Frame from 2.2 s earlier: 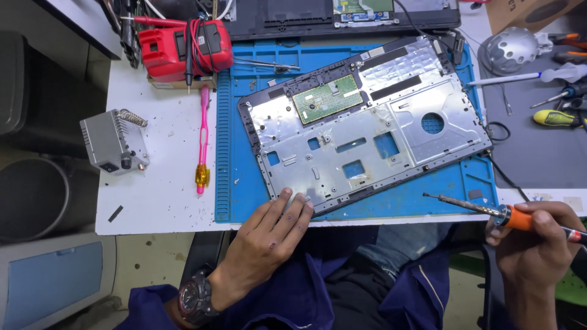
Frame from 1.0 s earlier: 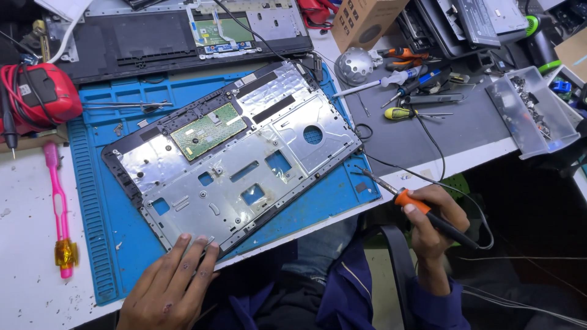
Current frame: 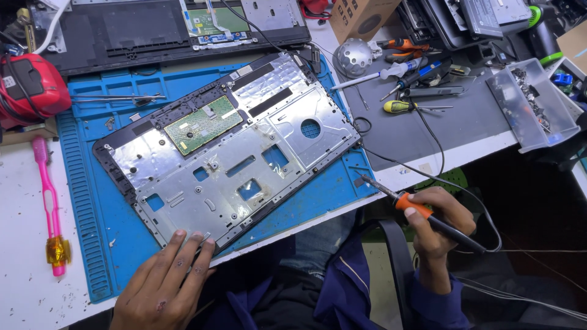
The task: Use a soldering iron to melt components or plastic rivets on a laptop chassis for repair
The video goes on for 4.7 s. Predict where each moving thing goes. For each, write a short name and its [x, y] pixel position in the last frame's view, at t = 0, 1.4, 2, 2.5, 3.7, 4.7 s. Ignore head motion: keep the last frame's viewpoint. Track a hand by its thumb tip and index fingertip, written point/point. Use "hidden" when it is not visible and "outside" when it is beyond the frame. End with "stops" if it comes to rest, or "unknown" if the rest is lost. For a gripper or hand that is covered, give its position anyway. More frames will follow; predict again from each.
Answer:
soldering iron with orange and black handle: [413, 206] [407, 200] [413, 200] [435, 155] [419, 147] [423, 146]
left hand: [213, 268]/[214, 242] [213, 267]/[213, 240] [212, 266]/[212, 240] [216, 268]/[214, 240] [214, 283]/[213, 244] [211, 286]/[212, 245]
right hand: [410, 210]/[413, 200] [412, 205]/[412, 193] [427, 191]/[419, 199] [440, 153]/[435, 148] [423, 143]/[419, 143] [429, 142]/[422, 144]

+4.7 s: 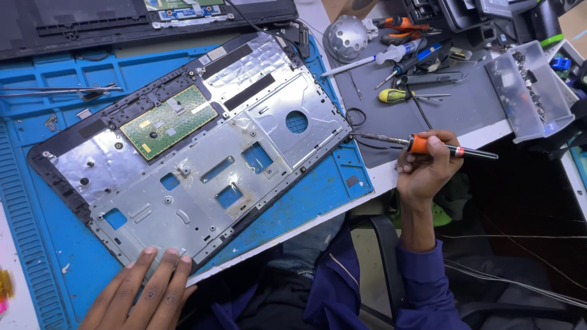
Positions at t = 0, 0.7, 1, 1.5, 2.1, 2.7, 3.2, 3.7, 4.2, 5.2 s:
soldering iron with orange and black handle: [424, 145] [418, 145] [419, 145] [422, 151] [417, 153] [410, 149] [408, 150] [405, 132] [401, 132] [392, 123]
right hand: [430, 141]/[423, 142] [426, 139]/[416, 141] [426, 140]/[417, 142] [432, 144]/[423, 147] [428, 146]/[422, 150] [419, 142]/[415, 145] [414, 144]/[410, 143] [416, 123]/[411, 128] [410, 123]/[405, 128] [400, 122]/[393, 114]

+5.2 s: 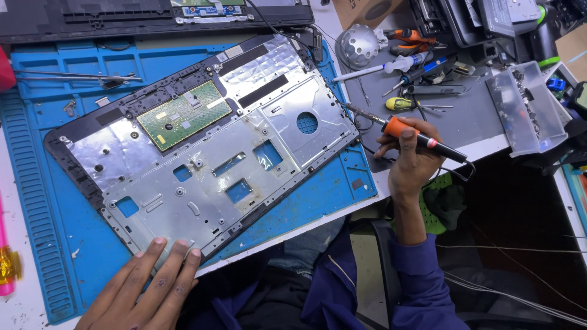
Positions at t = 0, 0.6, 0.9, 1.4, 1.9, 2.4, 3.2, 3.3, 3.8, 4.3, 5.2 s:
soldering iron with orange and black handle: [401, 130] [399, 131] [398, 131] [397, 129] [398, 129] [401, 130] [384, 133] [383, 133] [377, 139] [372, 138] [372, 138]
right hand: [410, 129]/[402, 122] [405, 131]/[400, 121] [402, 131]/[397, 121] [401, 129]/[396, 120] [404, 128]/[397, 119] [407, 128]/[402, 122] [380, 126]/[385, 124] [378, 126]/[383, 125] [372, 134]/[377, 128] [366, 136]/[373, 129] [364, 138]/[372, 129]

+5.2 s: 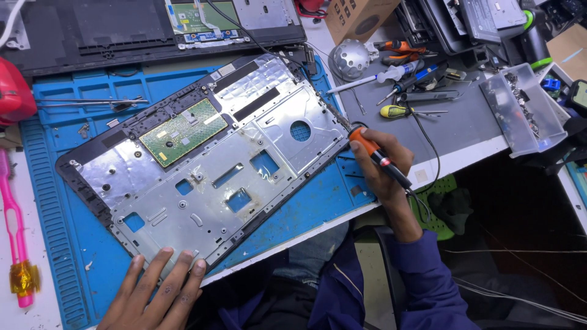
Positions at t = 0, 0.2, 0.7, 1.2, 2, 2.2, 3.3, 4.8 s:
soldering iron with orange and black handle: [365, 143] [375, 136] [354, 123] [354, 126] [353, 128] [351, 125] [347, 121] [328, 130]
right hand: [357, 143]/[364, 134] [370, 132]/[376, 128] [348, 119]/[355, 117] [349, 121]/[355, 119] [348, 121]/[352, 120] [346, 122]/[350, 118] [339, 119]/[346, 112] [322, 132]/[329, 121]

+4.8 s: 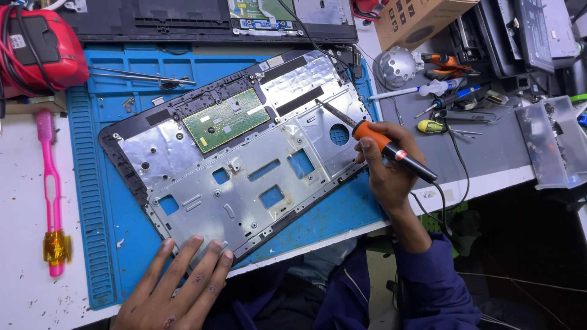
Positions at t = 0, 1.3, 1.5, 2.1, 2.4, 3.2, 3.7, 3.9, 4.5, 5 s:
soldering iron with orange and black handle: [371, 137] [389, 131] [391, 130] [352, 150] [364, 154] [331, 224] [297, 235] [293, 240] [291, 236] [292, 240]
left hand: [224, 291]/[234, 253] [224, 293]/[233, 251] [226, 292]/[234, 251] [220, 286]/[232, 254] [217, 282]/[230, 257] [225, 302]/[220, 296] [225, 308]/[232, 296] [228, 308]/[237, 290] [230, 309]/[241, 271] [230, 311]/[238, 273]
right hand: [366, 138]/[374, 128] [387, 126]/[393, 122] [387, 130]/[393, 123] [351, 151]/[353, 141] [363, 154]/[368, 142] [333, 229]/[328, 207] [298, 239]/[295, 222] [290, 244]/[291, 227] [289, 238]/[287, 220] [288, 242]/[290, 225]

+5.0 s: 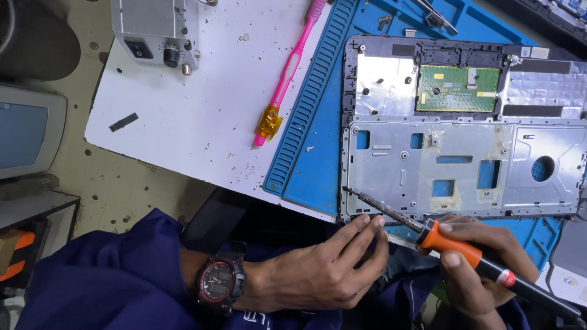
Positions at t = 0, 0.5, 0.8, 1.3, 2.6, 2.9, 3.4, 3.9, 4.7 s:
soldering iron with orange and black handle: [450, 246] [450, 246] [439, 242] [427, 251] [421, 235] [423, 230] [408, 220] [486, 261] outside
left hand: [374, 272]/[385, 241] [375, 271]/[385, 243] [370, 272]/[384, 243] [371, 270]/[389, 241] [369, 271]/[386, 243] [371, 272]/[388, 246] [370, 271]/[390, 243] [370, 273]/[378, 250] [287, 192]/[303, 181]
right hand: [451, 247]/[452, 230] [453, 251]/[456, 230] [436, 249]/[446, 228] [422, 258]/[439, 234] [415, 245]/[429, 218] [420, 243]/[434, 215] [398, 230]/[417, 208] [488, 279]/[482, 240] outside/[583, 329]

